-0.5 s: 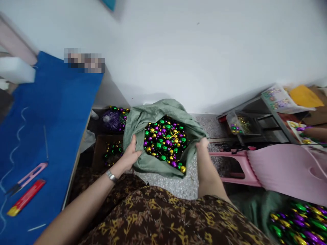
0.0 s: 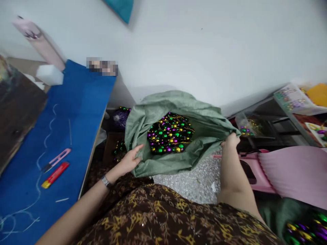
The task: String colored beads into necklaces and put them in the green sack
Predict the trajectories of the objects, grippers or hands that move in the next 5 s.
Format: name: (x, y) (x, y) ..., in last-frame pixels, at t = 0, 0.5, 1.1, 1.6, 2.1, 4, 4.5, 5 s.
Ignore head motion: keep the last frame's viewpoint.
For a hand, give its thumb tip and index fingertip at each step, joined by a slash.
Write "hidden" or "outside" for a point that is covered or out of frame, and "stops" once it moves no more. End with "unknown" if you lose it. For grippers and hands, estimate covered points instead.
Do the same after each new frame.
green sack: (174, 135) (175, 143) (170, 134) (166, 132) (165, 129) (162, 133) (165, 137) (170, 129)
left hand: (142, 154)/(146, 141) (140, 151)/(140, 137) (142, 152)/(145, 137) (141, 164)/(147, 147) (144, 157)/(148, 141) (134, 163)/(139, 146) (133, 164)/(135, 147) (119, 161)/(119, 146)
right hand: (236, 125)/(235, 122) (220, 123)/(234, 116) (167, 109)/(168, 105) (165, 130)/(166, 128) (164, 125)/(165, 121) (174, 87)/(177, 84) (172, 110)/(175, 106) (203, 76)/(201, 82)

